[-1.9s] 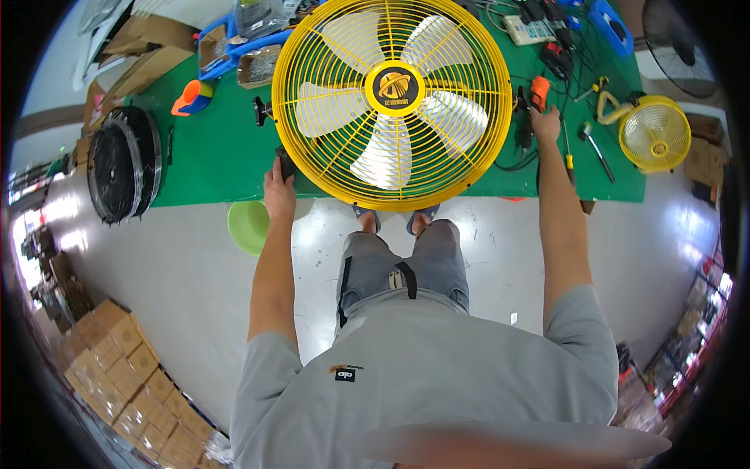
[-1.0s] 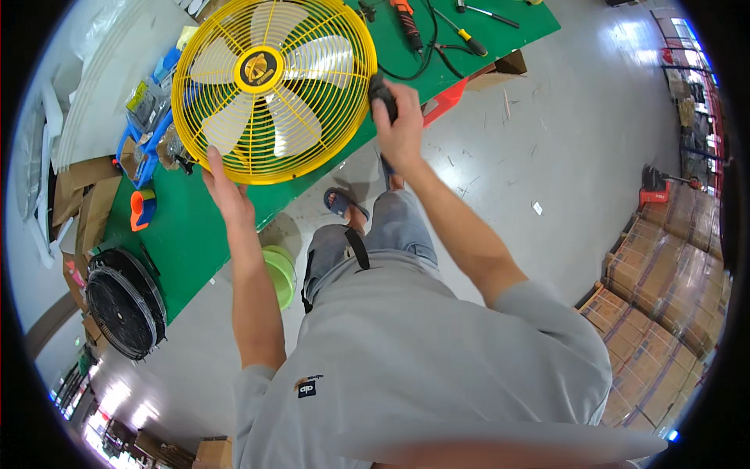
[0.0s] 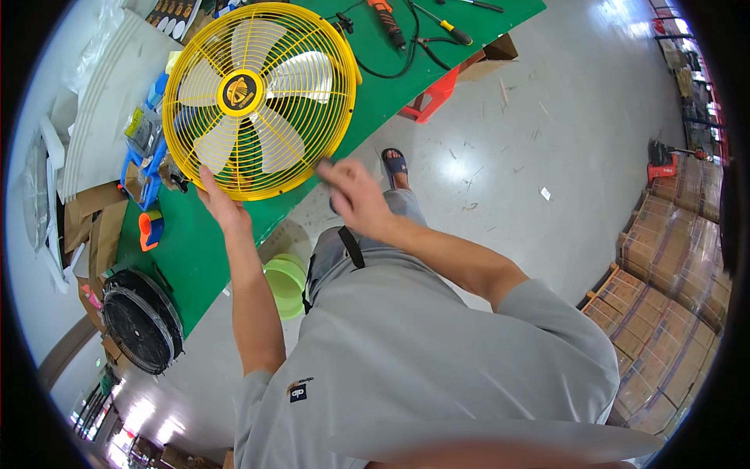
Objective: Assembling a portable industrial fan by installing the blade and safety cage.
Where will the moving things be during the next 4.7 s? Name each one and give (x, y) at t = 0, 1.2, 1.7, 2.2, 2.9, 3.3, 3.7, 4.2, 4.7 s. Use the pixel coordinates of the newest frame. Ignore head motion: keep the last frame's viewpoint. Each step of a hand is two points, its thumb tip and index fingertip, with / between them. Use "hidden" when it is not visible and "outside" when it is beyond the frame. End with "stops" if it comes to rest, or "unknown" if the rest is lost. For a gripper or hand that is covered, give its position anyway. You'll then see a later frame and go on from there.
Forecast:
large yellow industrial fan: (255, 98) (279, 83) (284, 80) (291, 75) (298, 59) (301, 55) (301, 39) (314, 30) (319, 33)
dark grey rag: (326, 171) (341, 176) (327, 174) (234, 198) (211, 182) (278, 187) (194, 153) (199, 141) (216, 134)
left hand: (203, 169)/(201, 166) (214, 158)/(205, 165) (217, 174)/(213, 173) (231, 185)/(220, 187) (209, 177)/(202, 179) (267, 181)/(265, 184) (188, 152)/(195, 152) (195, 138)/(203, 142) (215, 132)/(215, 140)
right hand: (338, 192)/(326, 168) (358, 192)/(332, 184) (353, 194)/(325, 183) (243, 88)/(224, 62) (236, 77)/(222, 49) (239, 71)/(223, 43) (238, 58)/(225, 36) (244, 51)/(230, 29) (246, 54)/(230, 33)

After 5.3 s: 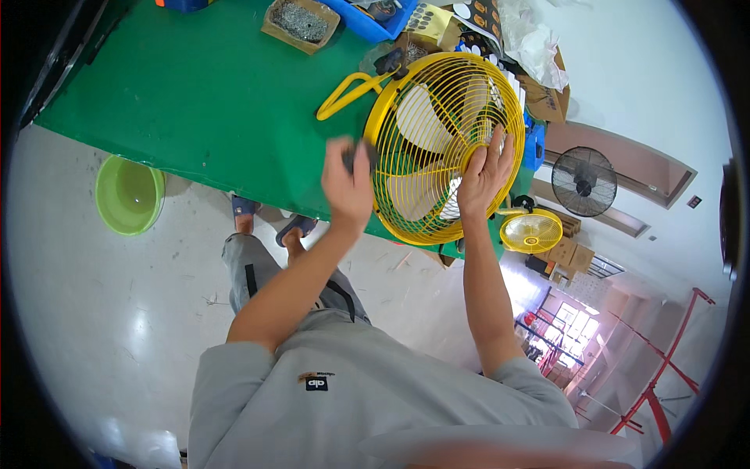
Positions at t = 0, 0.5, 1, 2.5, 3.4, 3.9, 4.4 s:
large yellow industrial fan: (445, 150) (443, 145) (438, 145) (444, 148) (436, 136) (441, 143) (445, 143)
dark grey rag: (360, 158) (332, 54) (364, 27) (439, 50) (394, 200) (402, 42) (346, 230)
left hand: (368, 148)/(358, 146) (411, 66)/(395, 49) (437, 48)/(430, 31) (446, 65)/(451, 57) (360, 231)/(383, 238) (408, 77)/(418, 66) (335, 244)/(351, 243)
right hand: (483, 149)/(500, 127) (479, 146)/(496, 126) (472, 147)/(490, 126) (463, 148)/(486, 128) (469, 140)/(485, 123) (461, 223)/(477, 216) (399, 230)/(401, 225)

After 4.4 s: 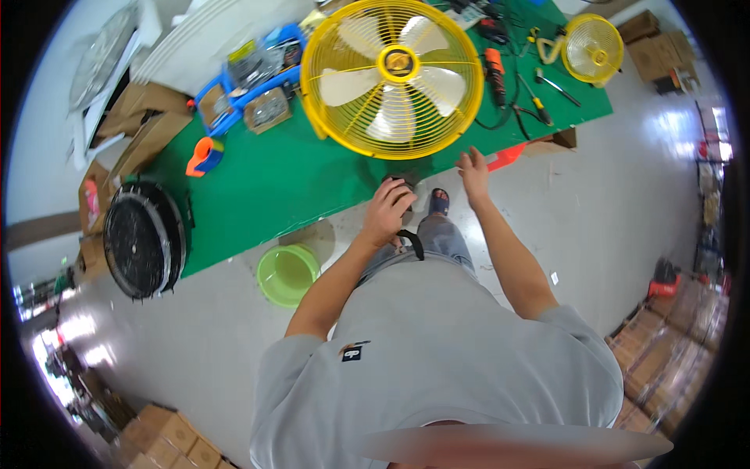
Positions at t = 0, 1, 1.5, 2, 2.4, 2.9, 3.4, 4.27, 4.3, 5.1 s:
large yellow industrial fan: (394, 74) (382, 73) (365, 100) (341, 124) (334, 134) (382, 117) (400, 119) (398, 117) (396, 117) (402, 118)
dark grey rag: (401, 188) (236, 199) (236, 199) (236, 199) (236, 199) (236, 199) (236, 199) (236, 199) (236, 199) (352, 83)
black battery cover with white label: hidden hidden hidden hidden hidden (423, 106) (410, 96) (402, 102) (401, 102) (409, 96)
left hand: (398, 203)/(407, 193) (388, 153)/(377, 126) (426, 188)/(368, 155) (413, 179)/(346, 172) (404, 203)/(338, 182) (311, 148)/(321, 136) (325, 112)/(330, 124) (396, 166)/(390, 155) (379, 161)/(372, 150) (352, 103)/(343, 90)
right hand: (463, 153)/(470, 147) (479, 59)/(468, 59) (450, 155)/(445, 142) (384, 84)/(369, 95) (365, 83)/(351, 91) (413, 126)/(436, 100) (393, 110)/(439, 92) (478, 133)/(487, 126) (477, 134)/(484, 127) (454, 131)/(467, 102)

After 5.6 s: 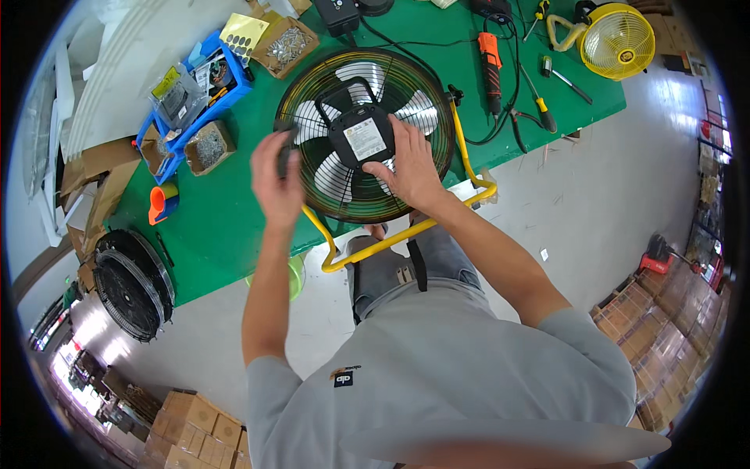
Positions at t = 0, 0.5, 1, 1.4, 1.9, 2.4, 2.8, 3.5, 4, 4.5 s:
dark grey rag: (286, 147) (297, 204) (264, 208) (242, 211) stops
orange electric screwdriver: (491, 70) (493, 61) (485, 67) (529, 77) (466, 170) (414, 161) (404, 170) (424, 162) (411, 112) (382, 99)
left hand: (303, 155)/(298, 136) (291, 216)/(289, 198) (280, 188)/(250, 171) (374, 170)/(337, 108) (382, 161)/(347, 107) (384, 161)/(349, 106) (383, 162)/(349, 105) (395, 164)/(390, 141) (275, 150)/(271, 144) (253, 168)/(249, 164)
right hand: (369, 166)/(396, 116) (481, 86)/(494, 71) (469, 66)/(492, 52) (543, 48)/(509, 48) (476, 192)/(473, 113) (422, 182)/(436, 121) (400, 200)/(413, 145) (456, 205)/(447, 128) (420, 126)/(435, 62) (380, 109)/(395, 54)

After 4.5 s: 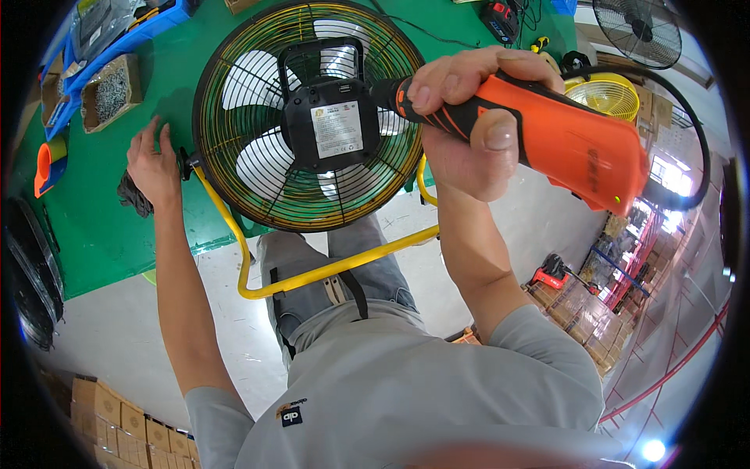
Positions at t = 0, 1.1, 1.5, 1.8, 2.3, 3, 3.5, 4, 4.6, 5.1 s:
orange electric screwdriver: (527, 129) (559, 143) (512, 129) (481, 114) (455, 108) (459, 111) (485, 205) (456, 226) (452, 231) (511, 207)
left hand: (164, 125)/(160, 119) (364, 103)/(367, 80) (181, 107)/(175, 102) (171, 127)/(160, 122) (335, 136)/(313, 85) (325, 120)/(318, 83) (317, 98)/(321, 84) (171, 111)/(166, 103) (177, 121)/(165, 107) (333, 169)/(336, 152)
right hand: (494, 132)/(521, 57) (589, 177)/(583, 65) (564, 178)/(556, 47) (530, 151)/(498, 14) (416, 118)/(447, 10) (430, 119)/(418, 22) (469, 285)/(483, 124) (434, 286)/(446, 168) (400, 276)/(431, 184) (529, 282)/(530, 159)

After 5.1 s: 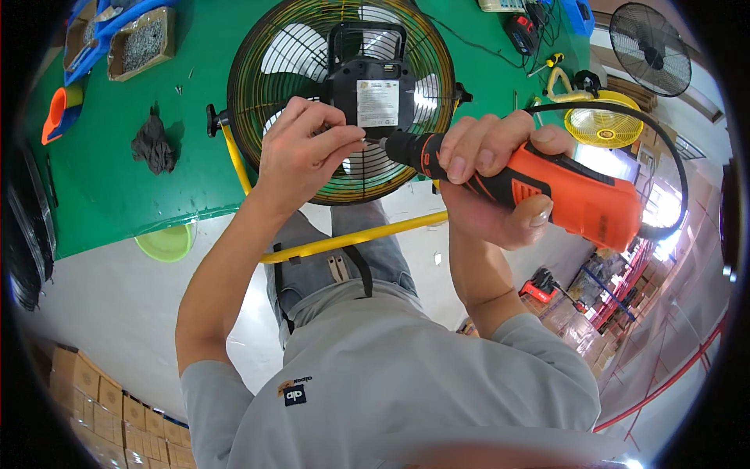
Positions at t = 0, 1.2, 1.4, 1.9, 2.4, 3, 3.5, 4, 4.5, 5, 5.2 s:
orange electric screwdriver: (527, 182) (478, 63) (494, 68) stops
black battery cover with white label: (375, 102) (375, 102) (363, 106) (407, 80) (480, 89) (496, 102) stops
blue battery pack: hidden hidden hidden (358, 103) (358, 103) (358, 103) (358, 103) (363, 102) (369, 100) (374, 119) (380, 107)
left hand: (354, 147)/(360, 129) (227, 116)/(211, 100) (238, 118)/(217, 98) (241, 116)/(223, 98) (237, 115)/(222, 95) (238, 117)/(223, 96) (261, 125)/(225, 96) (264, 124)/(227, 94) (343, 135)/(350, 87) (354, 139)/(367, 107) (354, 130)/(356, 89)
right hand: (545, 243)/(546, 139) (437, 63)/(469, 35) (334, 134)/(359, 51) (388, 112)/(406, 36) (460, 88)/(497, 69) (423, 97)/(445, 64) (373, 125)/(369, 68) (383, 123)/(372, 69) (395, 121)/(384, 82) (390, 145)/(395, 96) (390, 142)/(401, 95)

